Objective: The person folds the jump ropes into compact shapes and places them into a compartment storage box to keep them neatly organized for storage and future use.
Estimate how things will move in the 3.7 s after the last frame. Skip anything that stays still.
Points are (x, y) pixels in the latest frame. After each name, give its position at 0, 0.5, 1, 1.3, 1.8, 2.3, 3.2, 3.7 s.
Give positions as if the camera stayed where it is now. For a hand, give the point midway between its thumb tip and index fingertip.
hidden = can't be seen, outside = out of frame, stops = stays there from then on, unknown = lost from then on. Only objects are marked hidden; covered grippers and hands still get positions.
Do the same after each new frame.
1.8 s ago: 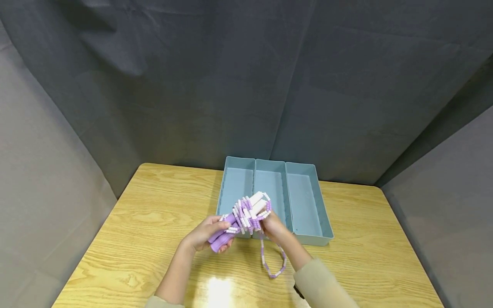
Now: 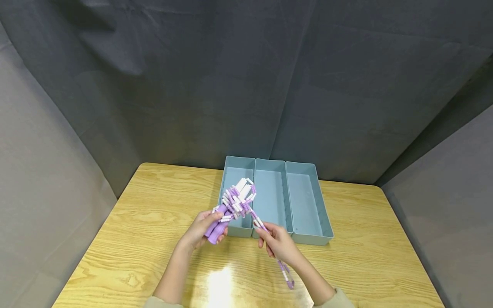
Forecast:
purple and white beaded jump rope: (233, 207) (233, 207) (234, 208) (236, 211) (239, 216) (241, 225) (243, 232) (243, 239)
left hand: (233, 215) (234, 214) (235, 215) (236, 217) (238, 223) (237, 231) (238, 238) (237, 244)
right hand: (261, 228) (263, 231) (271, 230) (275, 227) (276, 224) (274, 222) (268, 215) (264, 217)

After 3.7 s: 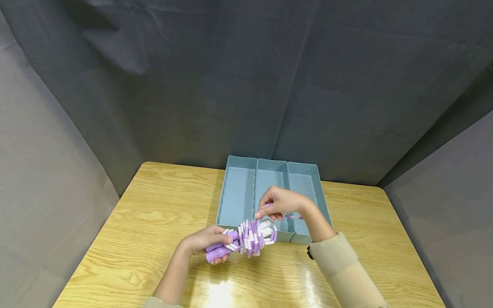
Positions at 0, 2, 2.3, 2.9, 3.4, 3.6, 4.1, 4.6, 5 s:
purple and white beaded jump rope: (245, 239) (240, 228) (238, 221) (234, 216) stops
left hand: (239, 243) (235, 236) (233, 231) (231, 226) stops

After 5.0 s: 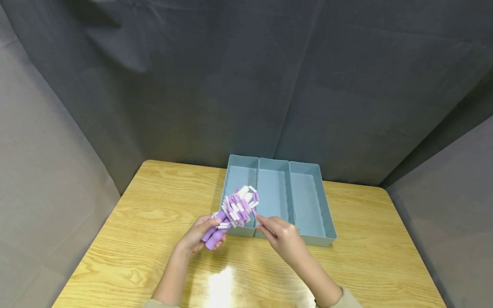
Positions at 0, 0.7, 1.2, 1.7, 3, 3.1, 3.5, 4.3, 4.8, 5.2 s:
purple and white beaded jump rope: (234, 213) (235, 214) (236, 215) (237, 216) (240, 221) (240, 219) (240, 216) (243, 213) stops
left hand: (232, 222) (233, 223) (233, 224) (234, 226) (236, 229) (236, 228) (237, 226) (241, 223) stops
right hand: (264, 221) (265, 220) (265, 223) (266, 220) (270, 210) (271, 209) (275, 205) (282, 201) (279, 200) (273, 204)

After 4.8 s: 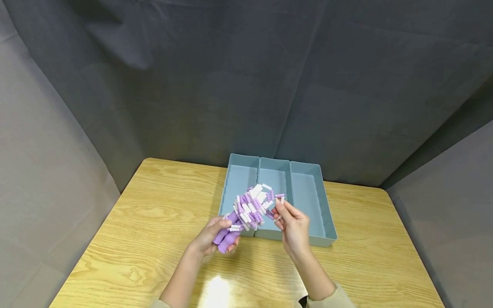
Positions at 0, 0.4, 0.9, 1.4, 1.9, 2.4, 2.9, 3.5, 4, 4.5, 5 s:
right hand: (282, 201) (275, 206) (275, 205) (277, 204) (279, 207) (282, 204) (285, 198) (277, 209) (279, 212) stops

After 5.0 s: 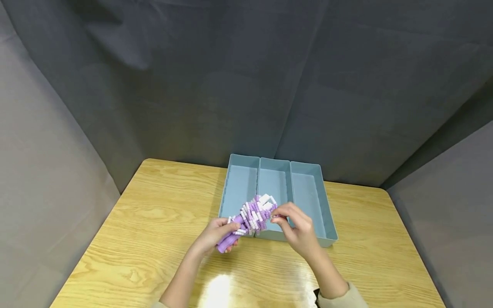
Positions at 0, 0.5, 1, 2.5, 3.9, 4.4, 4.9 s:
purple and white beaded jump rope: (250, 219) (252, 223) (255, 227) (259, 232) (252, 214) (248, 206) (246, 197)
left hand: (248, 227) (250, 230) (252, 235) (256, 238) (253, 224) (250, 217) (251, 206)
right hand: (280, 216) (276, 208) (274, 197) (272, 194) (316, 194) (333, 203) (336, 208)

